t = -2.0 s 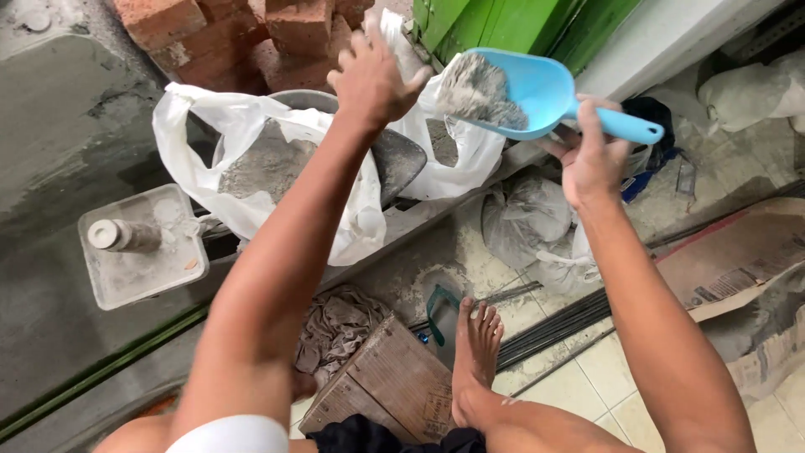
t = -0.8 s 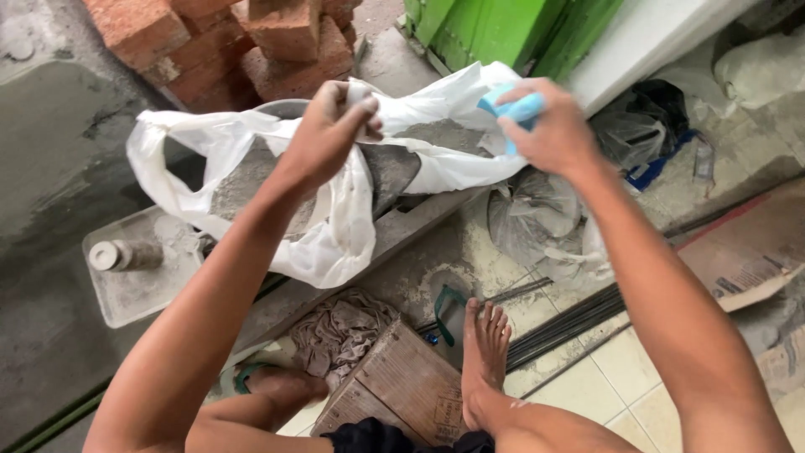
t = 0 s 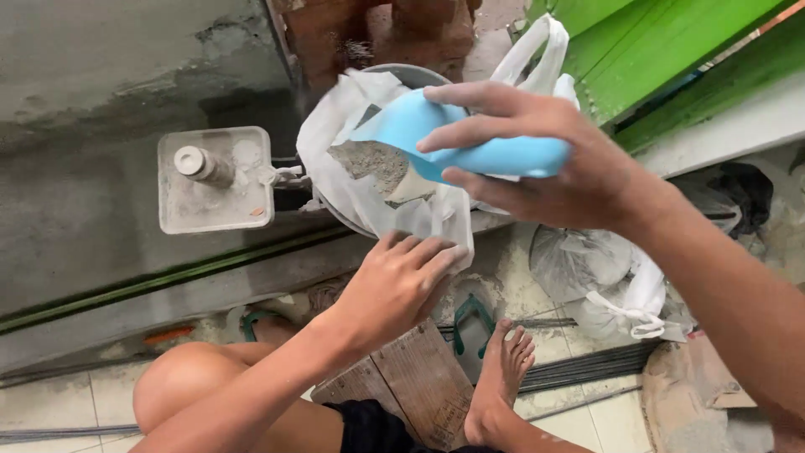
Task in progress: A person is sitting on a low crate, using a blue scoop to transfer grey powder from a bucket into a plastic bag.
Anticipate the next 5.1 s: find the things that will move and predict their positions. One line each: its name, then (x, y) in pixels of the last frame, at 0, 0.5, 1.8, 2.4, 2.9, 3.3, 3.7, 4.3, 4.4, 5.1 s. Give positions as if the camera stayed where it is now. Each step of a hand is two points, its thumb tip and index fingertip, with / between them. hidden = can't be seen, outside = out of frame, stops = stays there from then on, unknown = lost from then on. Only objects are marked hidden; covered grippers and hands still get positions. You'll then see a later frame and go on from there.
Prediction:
blue plastic scoop: (447, 136) (402, 154) (443, 151) (483, 129) (659, 84) (751, 118) (674, 150) (594, 153) (554, 155) (567, 151)
large white plastic bag of grey powder: (377, 170) (370, 176) (391, 163) (405, 150) stops
small white plastic bag: (535, 82) (535, 82) (535, 82) (535, 82) (535, 82) (568, 154) (543, 158) (580, 147) (589, 147) (558, 148)
left hand: (453, 271)/(463, 256) (366, 209)/(341, 171) (332, 154)/(335, 154) (351, 115)/(348, 56) outside (604, 15)/outside (545, 73)/(539, 81) (580, 44)/(575, 81) (582, 54)/(582, 93) (538, 132)/(503, 114)
right hand: (456, 184)/(429, 153) (409, 187)/(404, 175) (476, 142)/(464, 138) (552, 127)/(536, 123) (791, 118)/(741, 106) outside/(804, 158) (739, 178)/(714, 172) (617, 158)/(617, 153) (549, 173)/(549, 165) (560, 165)/(551, 153)

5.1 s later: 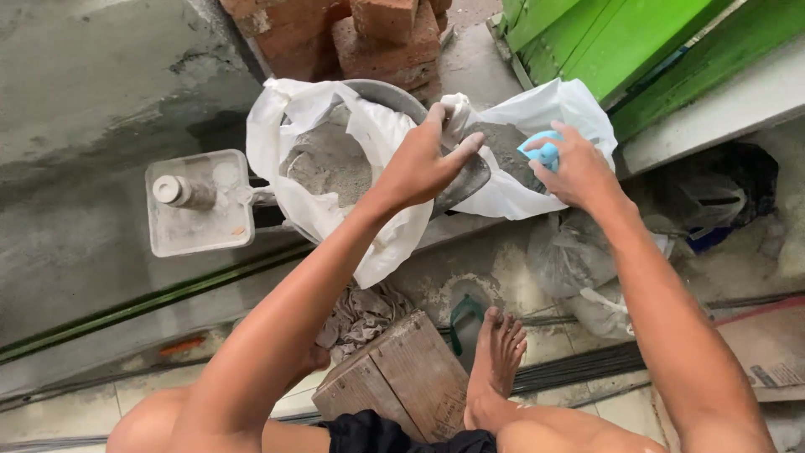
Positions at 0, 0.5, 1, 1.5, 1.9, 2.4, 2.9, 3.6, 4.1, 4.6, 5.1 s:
blue plastic scoop: (541, 150) (575, 105) (460, 170) (356, 201) (351, 183) (335, 164) (329, 165) (356, 156) (367, 171) (365, 172) (391, 158)
large white plastic bag of grey powder: (333, 170) (333, 170) (330, 185) (285, 200) (333, 194) (318, 189) (290, 198) (296, 189) (300, 195) (307, 203) (321, 195)
left hand: (486, 140)/(457, 123) (433, 225)/(413, 186) (391, 232)/(386, 238) (420, 270)/(419, 250) (306, 174)/(233, 150) (267, 177)/(273, 180) (242, 184)/(257, 190) (238, 189)/(249, 198) (249, 182)/(260, 191) (255, 178)/(270, 186) (241, 162)/(259, 170)
right hand: (535, 165)/(526, 152) (579, 107)/(577, 78) (499, 174)/(509, 90) (382, 203)/(369, 162) (357, 187)/(345, 156) (337, 180)/(317, 154) (328, 189)/(304, 164) (356, 180)/(332, 167) (356, 169)/(341, 155) (373, 160)/(369, 147) (413, 150)/(414, 133)

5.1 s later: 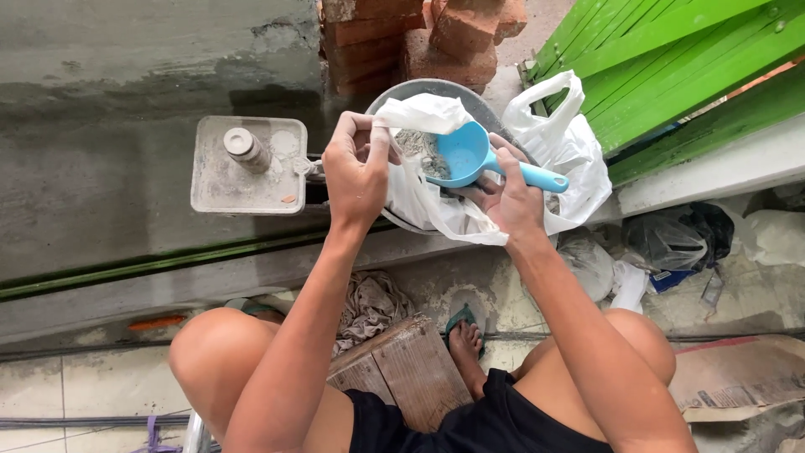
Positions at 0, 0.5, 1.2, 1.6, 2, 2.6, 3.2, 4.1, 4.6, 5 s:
blue plastic scoop: (469, 155) (487, 146) (599, 137) (710, 152) (685, 179) (561, 183) (655, 166) (473, 151) (532, 75) (548, 106)
large white plastic bag of grey powder: (434, 170) (431, 162) (479, 164) (479, 164) (479, 164) (479, 164) (479, 164) (433, 172) (439, 166) (437, 159)
small white plastic bag: (562, 151) (562, 151) (562, 151) (562, 151) (560, 185) (629, 187) (605, 197) (565, 163) stops
left hand: (382, 123)/(391, 134) (373, 120)/(382, 126) (497, 133)/(500, 91) (597, 107)/(563, 73) (576, 105)/(562, 115) (605, 108)/(588, 135) (571, 141)/(547, 119) (492, 276)/(487, 263) (421, 163)/(401, 75) (373, 75)/(362, 104)
right hand: (497, 151)/(493, 137) (535, 150)/(522, 132) (677, 169)/(645, 144) (772, 194)/(745, 168) (731, 193)/(712, 185) (539, 191)/(542, 166) (671, 151)/(688, 128) (476, 171)/(471, 134) (573, 97)/(590, 51) (623, 120)/(619, 72)

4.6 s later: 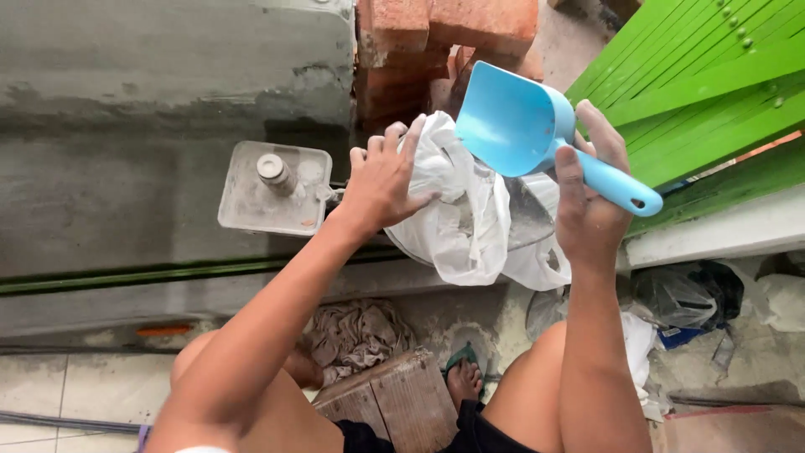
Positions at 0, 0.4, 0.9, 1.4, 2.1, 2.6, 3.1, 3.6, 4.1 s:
blue plastic scoop: (535, 128) (548, 156) (552, 161) (534, 182) (485, 171) (465, 191) (478, 192) (482, 193) (515, 183)
large white plastic bag of grey powder: (447, 201) (446, 195) (449, 201) (434, 190) (441, 192) (436, 195) (441, 200) (437, 195) (442, 193)
left hand: (431, 198)/(419, 118) (394, 115)/(382, 140) (422, 195)/(429, 162) (390, 107)/(412, 107) (435, 199)/(393, 181) (409, 168)/(407, 185) (419, 160)/(417, 173) (419, 155)/(418, 168) (423, 158)/(412, 167)
right hand: (570, 150)/(587, 112) (614, 175)/(613, 132) (587, 175)/(587, 142) (592, 192)/(583, 176) (480, 195)/(477, 162) (459, 209)/(451, 184) (493, 182)/(492, 170) (507, 190)/(502, 176) (568, 192)/(557, 180)

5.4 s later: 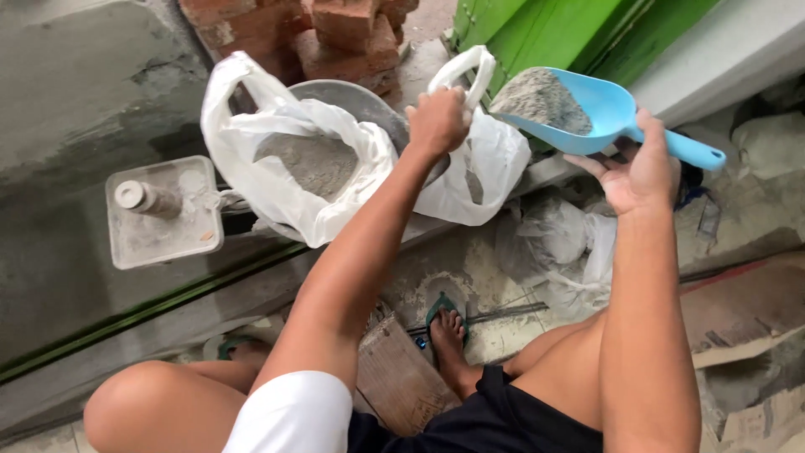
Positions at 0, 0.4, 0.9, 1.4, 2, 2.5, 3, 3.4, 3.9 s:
blue plastic scoop: (591, 113) (540, 132) (473, 140) (498, 58) (291, 177) (294, 112) (347, 136) (304, 191) (292, 152)
large white plastic bag of grey powder: (302, 157) (302, 157) (302, 157) (302, 157) (302, 157) (309, 181) (289, 184) (276, 168) (265, 179)
small white plastic bag: (475, 157) (474, 164) (465, 154) (183, 188) stops
left hand: (466, 110)/(461, 112) (454, 96)/(460, 82) (441, 87)/(458, 91) (373, 230)/(337, 162) (370, 284)/(371, 239) (242, 162)/(243, 167) (199, 121)/(200, 145) (157, 69)/(181, 122) (196, 110)/(219, 61)
right hand: (640, 113)/(629, 117) (576, 126)/(565, 118) (465, 164)/(459, 142) (541, 82)/(555, 27) (303, 192)/(284, 173) (325, 122)/(317, 89) (408, 131)/(388, 100) (325, 206)/(301, 192) (307, 179)/(269, 153)

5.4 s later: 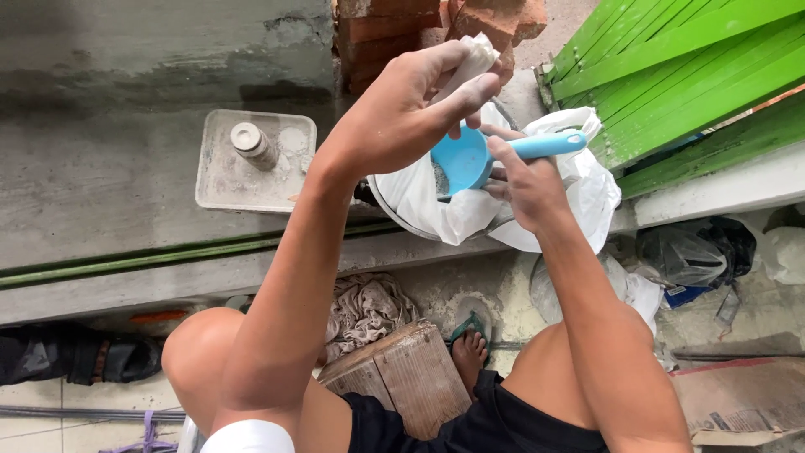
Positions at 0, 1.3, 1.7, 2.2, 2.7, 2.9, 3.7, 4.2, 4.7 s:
blue plastic scoop: (475, 154) (648, 130) (728, 175) (644, 188) (590, 172) (654, 159) (482, 167) (546, 96) (563, 125)
large white plastic bag of grey powder: (434, 182) (485, 149) (485, 149) (485, 149) (485, 149) (485, 149) (407, 176) (431, 165) (413, 169)
small white plastic bag: (576, 186) (576, 186) (576, 186) (607, 213) (574, 207) (557, 220) stops
left hand: (495, 83)/(489, 101) (542, 48)/outside (595, 166)/(575, 106) (552, 144)/(550, 150) (561, 151)/(558, 142) (553, 211)/(557, 174) (474, 280)/(496, 257) (435, 147)/(385, 62) (368, 69)/(369, 110)
right hand: (492, 138)/(480, 126) (733, 158)/(695, 144) outside/(775, 187) (697, 197)/(695, 188) (572, 193)/(576, 169) (662, 157)/(683, 129) (515, 173)/(504, 146) (600, 137)/(614, 78) (685, 162)/(693, 126)

